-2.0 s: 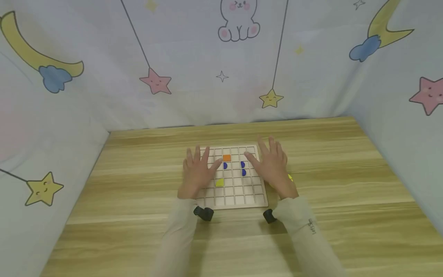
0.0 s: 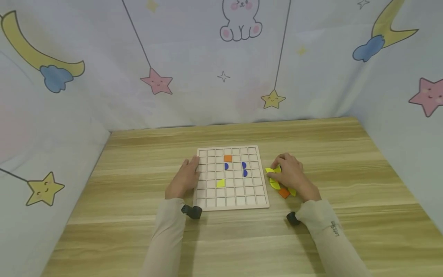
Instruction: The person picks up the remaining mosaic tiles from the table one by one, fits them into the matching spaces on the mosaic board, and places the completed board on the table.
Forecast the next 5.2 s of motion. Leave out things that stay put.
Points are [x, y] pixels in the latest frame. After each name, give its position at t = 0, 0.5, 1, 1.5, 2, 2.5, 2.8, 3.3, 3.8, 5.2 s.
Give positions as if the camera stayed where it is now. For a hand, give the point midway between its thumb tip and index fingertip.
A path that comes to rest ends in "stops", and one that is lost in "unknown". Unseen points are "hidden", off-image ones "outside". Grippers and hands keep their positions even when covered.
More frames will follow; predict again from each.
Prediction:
yellow quarter-circle tile: [270, 170] [268, 167] [259, 165] [247, 170] [236, 176] [231, 180] stops
right hand: [266, 171] [264, 167] [254, 166] [242, 171] [232, 177] [227, 182] [225, 183] [226, 183] [229, 181] [265, 176]

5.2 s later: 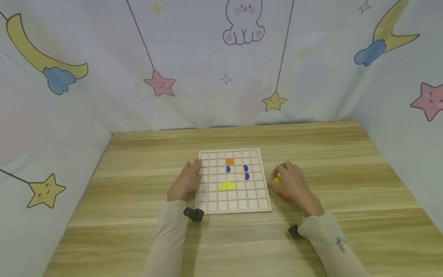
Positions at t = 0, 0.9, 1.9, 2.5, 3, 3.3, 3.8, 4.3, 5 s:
yellow quarter-circle tile: [276, 180] [274, 179] [245, 181] [228, 192] [224, 195] stops
right hand: [267, 179] [268, 179] [240, 182] [224, 191] [218, 195] [219, 195] [221, 193] [220, 193] [227, 188]

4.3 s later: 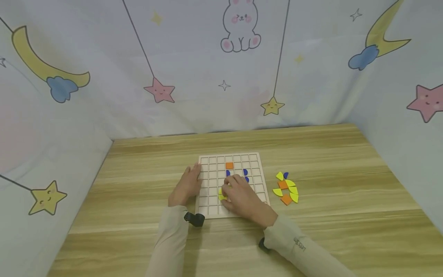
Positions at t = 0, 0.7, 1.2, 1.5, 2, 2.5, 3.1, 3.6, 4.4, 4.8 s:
yellow quarter-circle tile: [280, 176] [280, 176] [280, 176] [280, 176] [279, 176] [280, 175] [279, 175] [279, 175] [268, 176] [257, 181]
right hand: [220, 197] [227, 192] [249, 183] [266, 177] [277, 175] [277, 175] [275, 175] [275, 175] [264, 176] [254, 182]

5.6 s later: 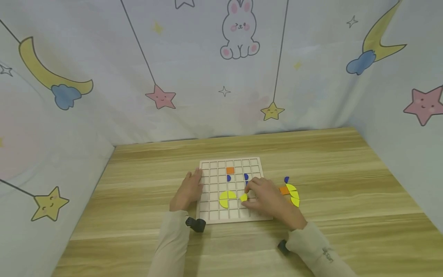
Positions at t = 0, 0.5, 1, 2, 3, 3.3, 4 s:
yellow quarter-circle tile: [244, 198] [238, 201] [234, 203] stops
right hand: [240, 198] [235, 201] [234, 202] [235, 200] [249, 188] [261, 182] [284, 179]

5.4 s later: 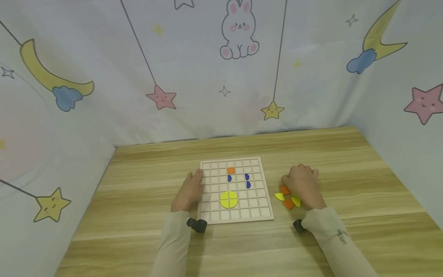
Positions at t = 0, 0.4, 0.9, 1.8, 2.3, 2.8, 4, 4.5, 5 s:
blue semicircle tile: [286, 178] [286, 179] [283, 174] [255, 174] [241, 178] [234, 184] [230, 186] stops
right hand: [284, 180] [283, 177] [279, 171] [253, 171] [238, 177] [232, 182] [229, 185] [230, 185] [241, 182]

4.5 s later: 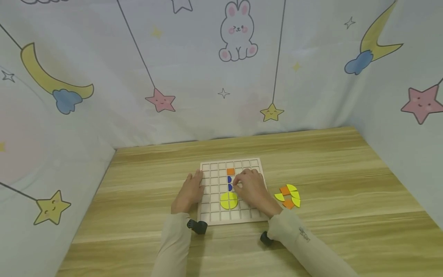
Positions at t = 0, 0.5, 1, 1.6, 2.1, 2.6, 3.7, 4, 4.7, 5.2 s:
yellow quarter-circle tile: [280, 197] hidden hidden [279, 195] [279, 196] [280, 197] [276, 190] [269, 188] [250, 192] [244, 194]
right hand: [230, 186] [241, 183] [260, 183] [275, 194] [275, 196] [276, 198] [273, 187] [265, 185] [246, 188] [239, 190]

